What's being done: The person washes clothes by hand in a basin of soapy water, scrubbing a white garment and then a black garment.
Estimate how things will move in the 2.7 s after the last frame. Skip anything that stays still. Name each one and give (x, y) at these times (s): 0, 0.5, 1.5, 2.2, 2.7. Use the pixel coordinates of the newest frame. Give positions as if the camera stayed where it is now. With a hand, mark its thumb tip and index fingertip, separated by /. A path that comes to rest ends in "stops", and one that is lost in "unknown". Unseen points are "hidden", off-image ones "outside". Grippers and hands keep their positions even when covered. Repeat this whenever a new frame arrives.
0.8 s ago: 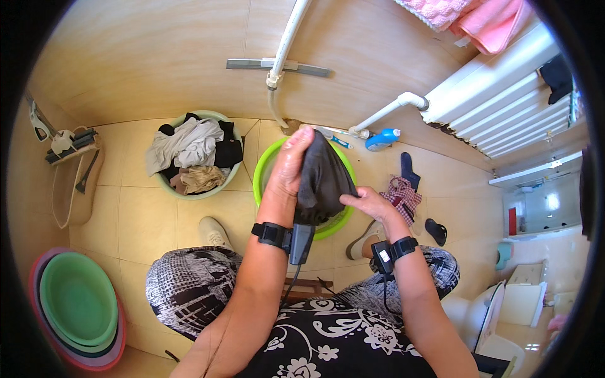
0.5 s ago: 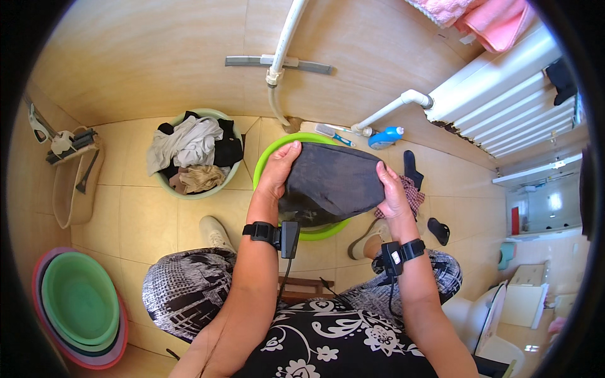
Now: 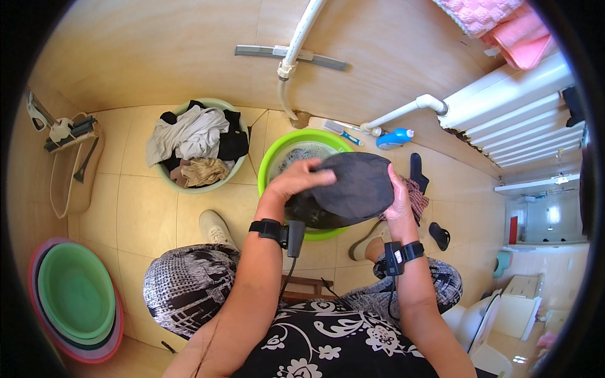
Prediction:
black garment: (345, 190) (314, 199) (316, 215) (311, 206) (308, 192)
left hand: (328, 174)/(326, 172) (301, 167)/(302, 167) (305, 210)/(297, 205) (290, 191)/(288, 179) (290, 170)/(298, 170)
right hand: (392, 164)/(373, 164) (338, 208)/(338, 193) (325, 229)/(326, 230) (323, 184)/(321, 171) (292, 190)/(293, 180)

